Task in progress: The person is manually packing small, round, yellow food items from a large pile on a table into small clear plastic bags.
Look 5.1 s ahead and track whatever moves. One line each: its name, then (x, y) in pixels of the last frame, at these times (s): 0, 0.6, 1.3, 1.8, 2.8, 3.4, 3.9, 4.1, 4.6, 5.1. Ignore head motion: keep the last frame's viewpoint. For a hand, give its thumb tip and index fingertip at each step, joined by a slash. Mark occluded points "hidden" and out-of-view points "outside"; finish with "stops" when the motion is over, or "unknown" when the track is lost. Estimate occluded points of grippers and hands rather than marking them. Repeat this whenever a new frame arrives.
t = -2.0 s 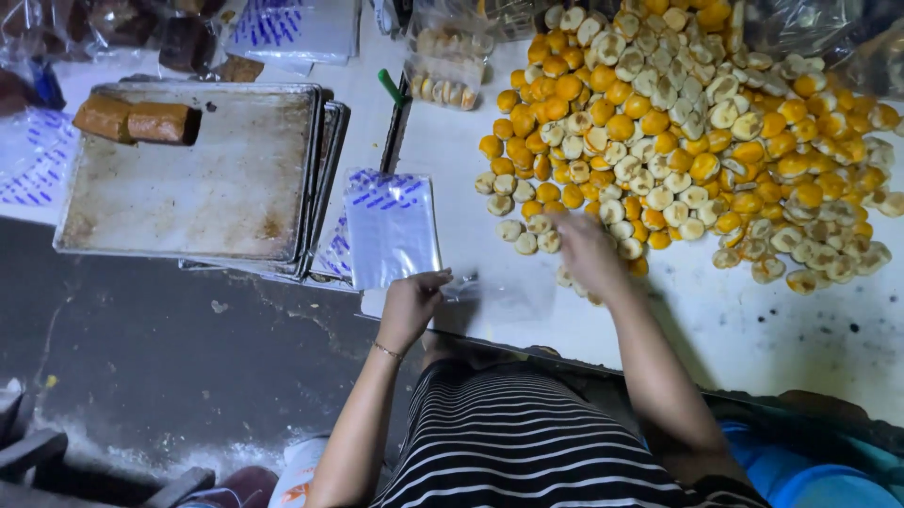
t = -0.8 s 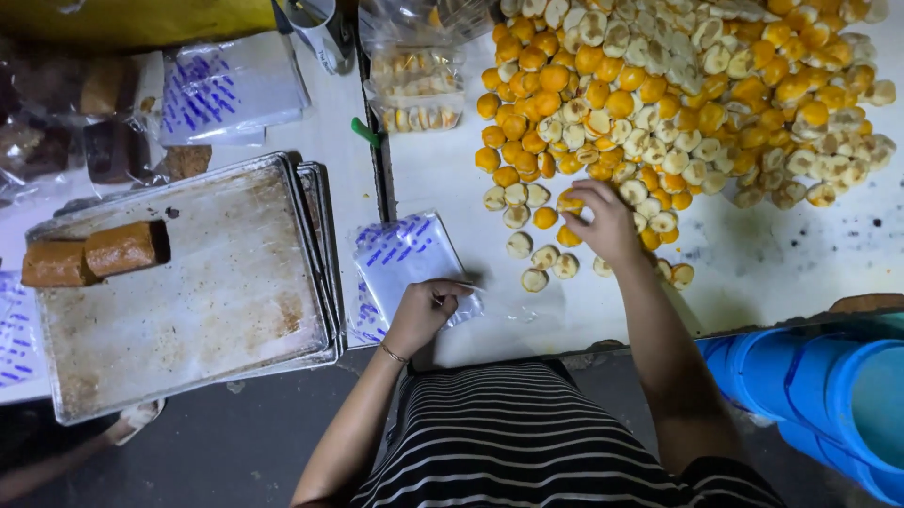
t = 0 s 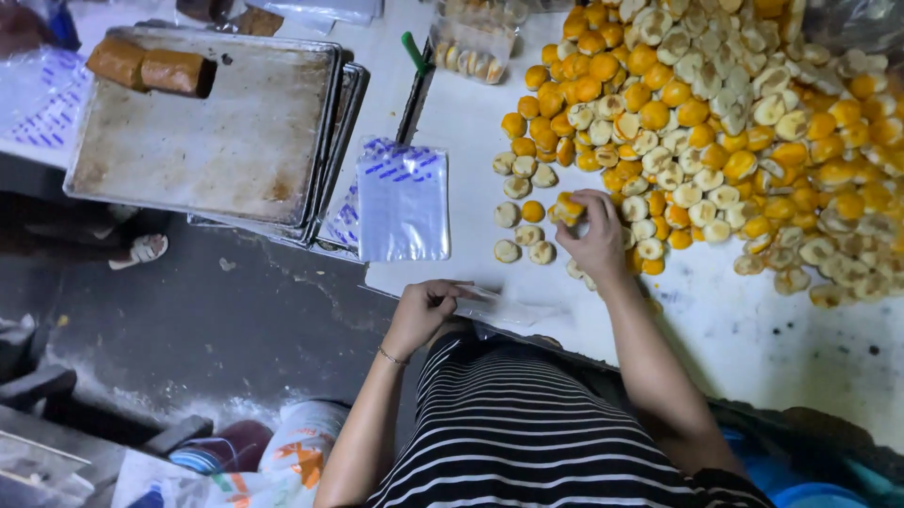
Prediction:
clear plastic bag: (508, 303) (469, 288) (478, 278) (497, 274) (462, 46) (459, 65) stops
clear plastic bag: hidden hidden hidden hidden hidden (501, 252) (566, 305) (579, 311) (545, 325) (573, 336)
stack of round yellow cookies: (566, 210) (514, 205) (517, 246) (499, 265) (436, 65) (452, 78) stops
left hand: (455, 298)/(471, 294) (439, 281)/(460, 280) (453, 245)/(468, 245) (487, 232)/(510, 228) (396, 213)/(394, 217) (509, 228)/(517, 221) (572, 295)/(540, 295) (561, 306)/(538, 314) (521, 315)/(535, 308) (547, 327)/(553, 323)
right hand: (557, 222)/(568, 203) (505, 216)/(520, 190) (500, 251)/(527, 226) (512, 282)/(490, 243) (446, 67)/(450, 53) (517, 248)/(529, 247) (569, 320)/(574, 302) (611, 301)/(615, 308) (700, 284)/(706, 273) (685, 306)/(693, 288)

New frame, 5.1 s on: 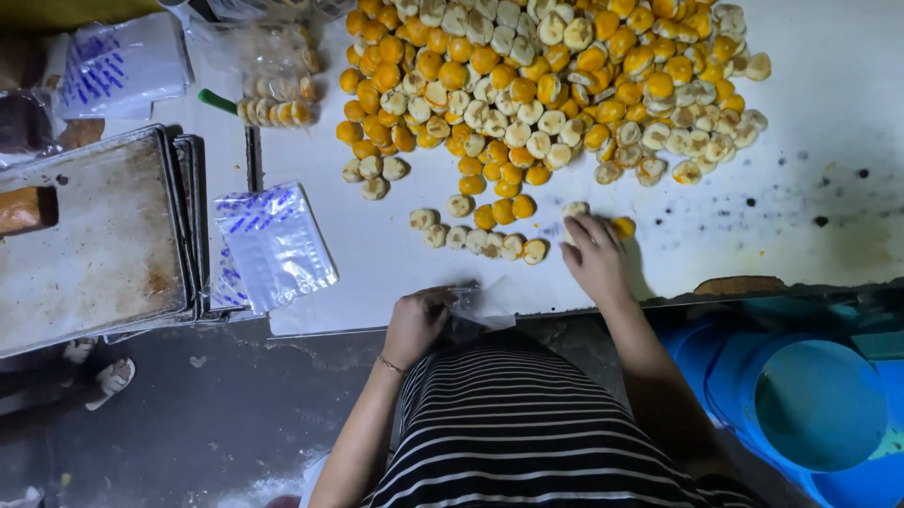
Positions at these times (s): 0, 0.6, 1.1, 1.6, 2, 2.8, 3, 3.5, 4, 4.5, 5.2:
clear plastic bag: (477, 308) (468, 310) (430, 309) (367, 308) (373, 307) (462, 332) (460, 333) (399, 318) (370, 316) (439, 326) (523, 336)
stack of round yellow cookies: hidden hidden hidden (518, 219) (531, 215) (546, 194) (557, 201) (541, 214) (527, 221) (535, 216) (625, 231)
left hand: (450, 308)/(455, 303) (436, 311)/(442, 307) (408, 303)/(416, 301) (355, 295)/(368, 292) (358, 297)/(371, 295) (434, 324)/(444, 319) (432, 328)/(440, 323) (387, 308)/(397, 307) (367, 303)/(377, 299) (420, 307)/(435, 308) (478, 320)/(495, 321)
right hand: (575, 237)/(571, 218) (555, 208)/(551, 189) (549, 211)/(541, 196) (517, 238)/(512, 216) (527, 226)/(519, 212) (542, 209)/(537, 191) (547, 214)/(554, 193) (532, 225)/(542, 207) (522, 229)/(529, 207) (523, 220)/(539, 195) (611, 236)/(621, 220)

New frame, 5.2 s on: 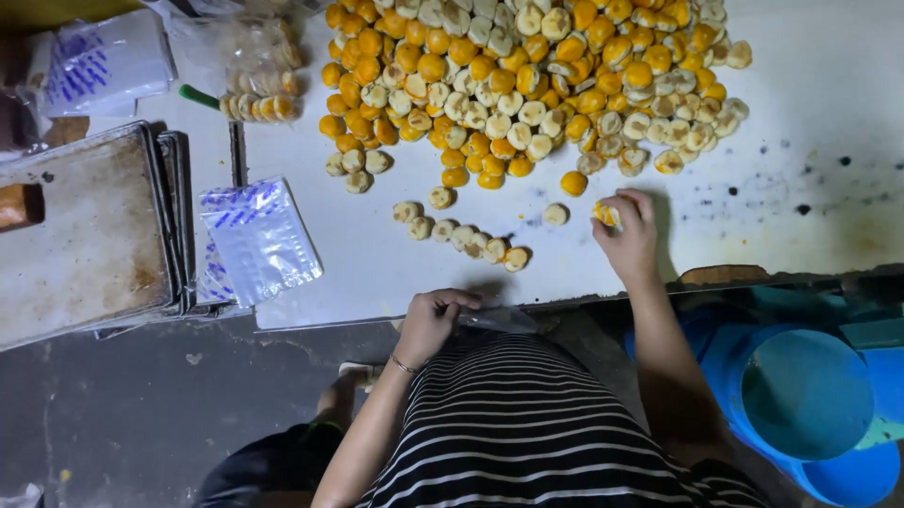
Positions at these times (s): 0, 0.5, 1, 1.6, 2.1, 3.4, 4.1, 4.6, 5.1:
clear plastic bag: (497, 316) (491, 288) (405, 273) (308, 257) (290, 253) (250, 118) stops
clear plastic bag: hidden hidden hidden hidden hidden (287, 235) (404, 275) (410, 310) (363, 282)
stack of round yellow cookies: (606, 213) (561, 203) (450, 234) (319, 269) (317, 264) (254, 129) stops
stack of round yellow cookies: hidden hidden hidden hidden hidden hidden (486, 162) (504, 183) (523, 189)
round pale cookie: hidden (355, 181) (355, 181) (307, 208) (257, 237) hidden hidden hidden hidden
left hand: (458, 304)/(475, 304) (461, 284)/(475, 272) (436, 275)/(438, 240) (273, 233)/(289, 243) (274, 217)/(290, 227) (261, 241)/(261, 237) (380, 264)/(386, 257) (377, 299)/(382, 293) (347, 273)/(354, 270)
right hand: (593, 219)/(601, 202) (554, 213)/(549, 197) (443, 277)/(435, 276) (318, 221)/(322, 209) (279, 243)/(279, 230) (320, 213)/(335, 200) (467, 185)/(481, 154) (504, 191)/(509, 177) (511, 194)/(526, 181)

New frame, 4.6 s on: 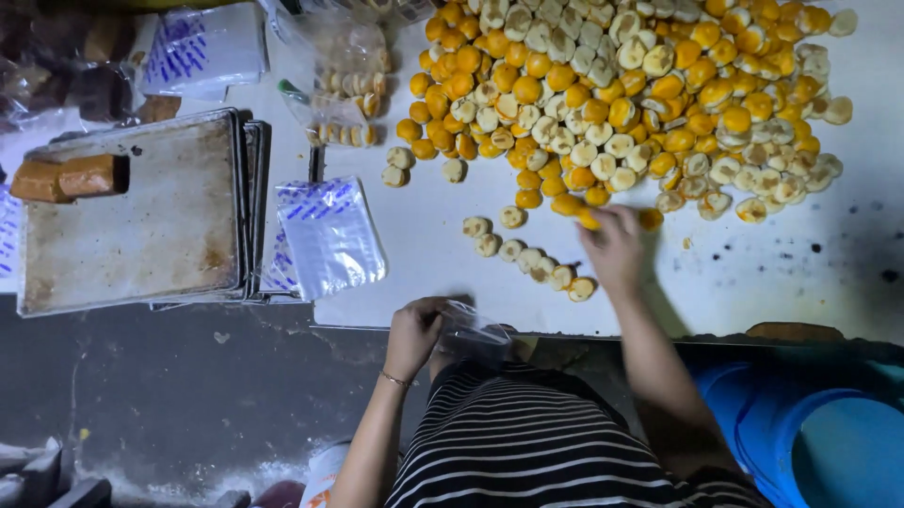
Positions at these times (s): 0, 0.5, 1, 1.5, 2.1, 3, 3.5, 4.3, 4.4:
clear plastic bag: (473, 330) (432, 296) (399, 301) (448, 304) (506, 326) (446, 280) (418, 225) (398, 251) (433, 258)
stack of round yellow cookies: (582, 214) (601, 223) (560, 198) (583, 215) (559, 213) (439, 253) (417, 260) (380, 272) (405, 283)
round pale cookie: (455, 169) (455, 169) (455, 169) (455, 169) (455, 169) (455, 169) (455, 169) (449, 184) (466, 214)
left hand: (442, 314)/(447, 309) (417, 285)/(423, 282) (384, 274)/(397, 276) (421, 284)/(437, 285) (472, 310)/(491, 308) (419, 244)/(436, 239) (429, 254)/(448, 242) (354, 234)/(364, 239) (381, 240)/(396, 239)
right hand: (579, 222)/(589, 210) (587, 227)/(607, 216) (568, 207)/(569, 192) (586, 226)/(592, 203) (539, 221)/(576, 192) (465, 268)/(428, 238) (434, 267)/(436, 262) (450, 191)/(453, 169) (472, 223)/(471, 199)

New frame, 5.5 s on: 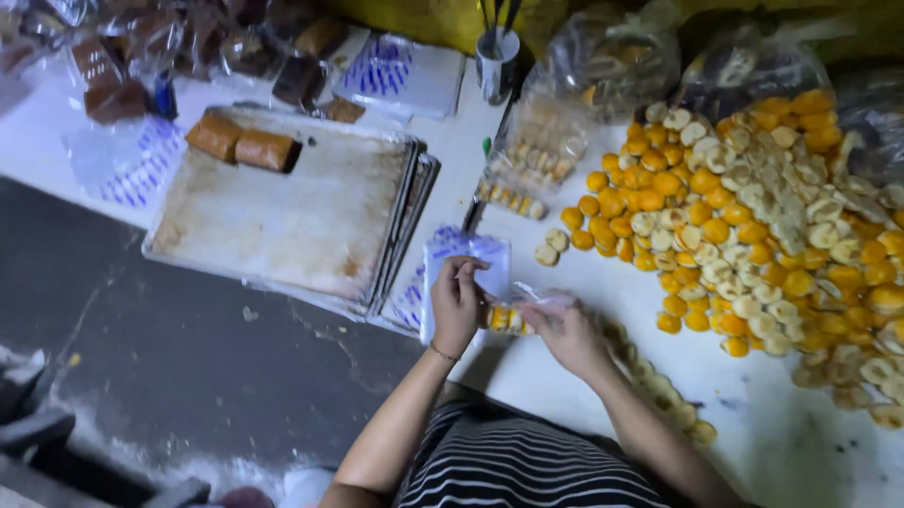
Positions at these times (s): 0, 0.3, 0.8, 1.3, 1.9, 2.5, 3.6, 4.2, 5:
clear plastic bag: (525, 310) (556, 102) (549, 116) stops
clear plastic bag: hidden hidden (468, 289) (601, 379) (574, 388) (526, 365) (579, 437) (558, 406) (546, 376)
stack of round yellow cookies: (508, 319) (553, 118) stops
stack of round yellow cookies: hidden hidden hidden hidden hidden (686, 362) (654, 321) (680, 330) (679, 317)
left hand: (462, 267)/(474, 268) (446, 319)/(448, 312) (474, 301)/(465, 301) (597, 370)/(600, 360) (546, 379)/(555, 369) (499, 343)/(511, 340) (563, 404)/(571, 400) (536, 371)/(547, 369) (528, 338)/(546, 343)
right hand: (532, 313)/(535, 307) (588, 126)/(589, 125) (512, 278)/(501, 249) (613, 372)/(617, 365) (695, 329)/(717, 315) (678, 365)/(696, 352) (645, 331)/(659, 319) (665, 330)/(689, 324) (662, 325)/(707, 317)

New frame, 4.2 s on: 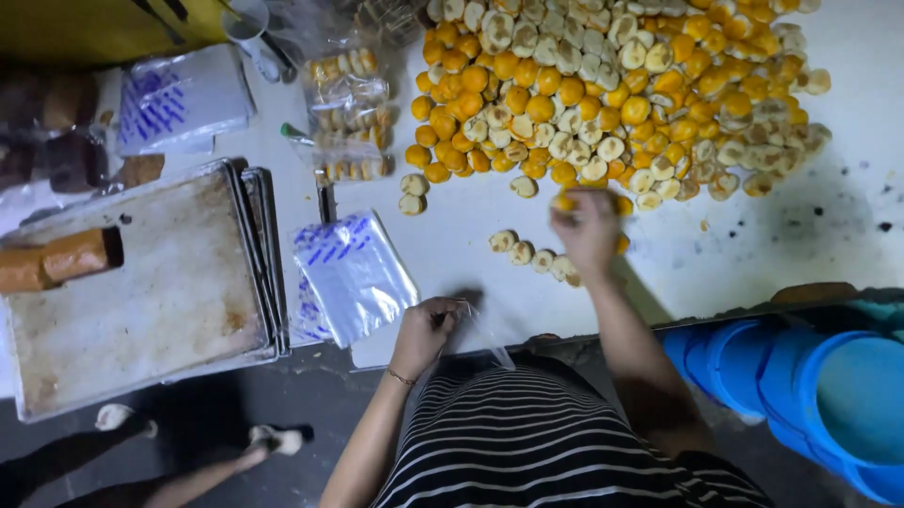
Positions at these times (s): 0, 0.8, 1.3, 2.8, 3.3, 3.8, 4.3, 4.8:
clear plastic bag: (487, 333) (462, 315) (484, 310) (399, 282) (417, 286) (536, 328) (452, 355) (352, 135)
stack of round yellow cookies: (565, 205) (560, 193) (552, 210) (392, 308) (405, 315) (531, 342) (458, 366) (350, 143)
round pale cookie: (411, 205) (411, 205) (411, 205) (411, 205) (452, 189) hidden hidden hidden
left hand: (453, 313)/(463, 306) (428, 290)/(449, 285) (450, 325)/(450, 297) (363, 275)/(377, 280) (369, 279)/(380, 302) (478, 307)/(515, 297) (416, 324)/(424, 324) (323, 270)/(301, 256)
right hand: (554, 210)/(568, 196) (551, 208)/(580, 180) (542, 217)/(555, 194) (401, 255)/(404, 242) (460, 194)/(455, 187) (510, 317)/(507, 312) (456, 361)/(435, 344) (384, 134)/(378, 133)

